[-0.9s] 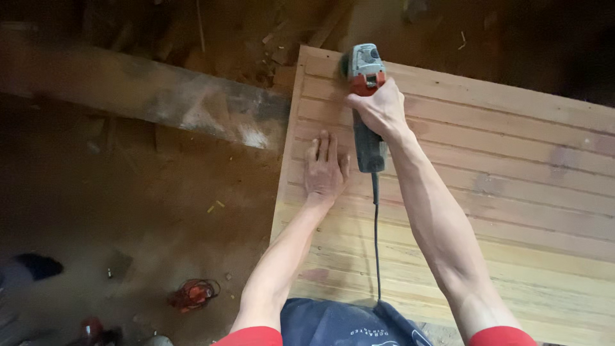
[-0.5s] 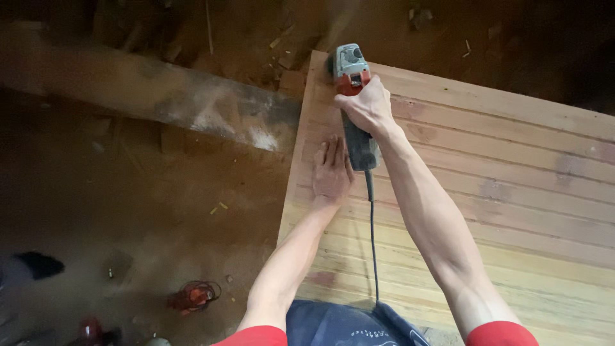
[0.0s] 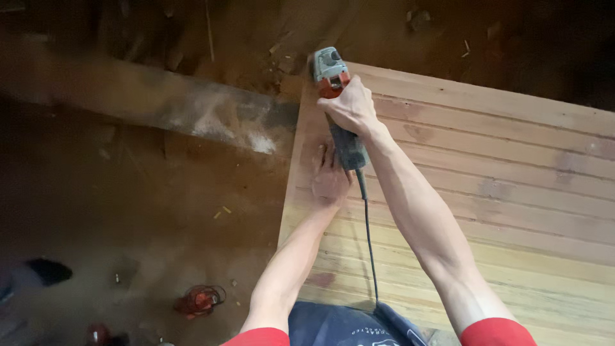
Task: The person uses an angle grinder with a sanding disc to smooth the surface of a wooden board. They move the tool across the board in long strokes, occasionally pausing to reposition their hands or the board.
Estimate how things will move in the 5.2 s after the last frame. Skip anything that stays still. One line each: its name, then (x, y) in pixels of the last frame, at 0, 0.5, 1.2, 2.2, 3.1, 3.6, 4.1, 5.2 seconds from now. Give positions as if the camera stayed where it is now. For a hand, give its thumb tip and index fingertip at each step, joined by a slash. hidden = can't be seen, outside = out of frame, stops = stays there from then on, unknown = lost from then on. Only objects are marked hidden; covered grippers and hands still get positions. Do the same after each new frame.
corded orange and grey angle grinder: (339, 108) (395, 121) (515, 155) (425, 134) outside (511, 174) outside (581, 214)
left hand: (347, 166)/(336, 143) (339, 156)/(331, 137) (340, 153)/(332, 135) (388, 165)/(376, 133) (444, 174)/(428, 138) (451, 175)/(436, 136) (449, 172)/(434, 135) (463, 180)/(450, 142)
right hand: (321, 103)/(346, 89) (379, 114)/(404, 104) (503, 142)/(516, 135) (411, 124)/(435, 116) outside (502, 167)/(523, 155) (612, 215)/outside (572, 205)/(591, 192)

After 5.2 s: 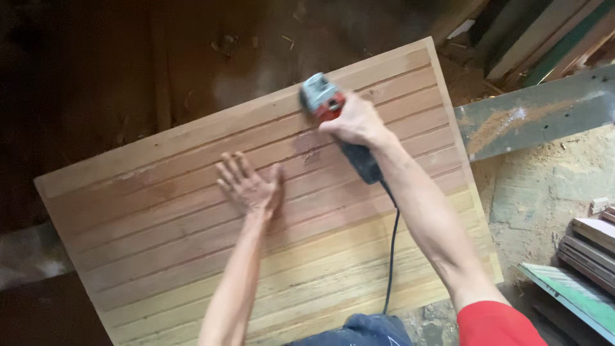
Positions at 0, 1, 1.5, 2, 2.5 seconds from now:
corded orange and grey angle grinder: (342, 128) (448, 103) (417, 120) (455, 112) (419, 113)
right hand: (324, 131)/(337, 106) (425, 100)/(443, 84) (397, 119)/(411, 100) (431, 107)/(448, 95) (396, 108)/(416, 88)

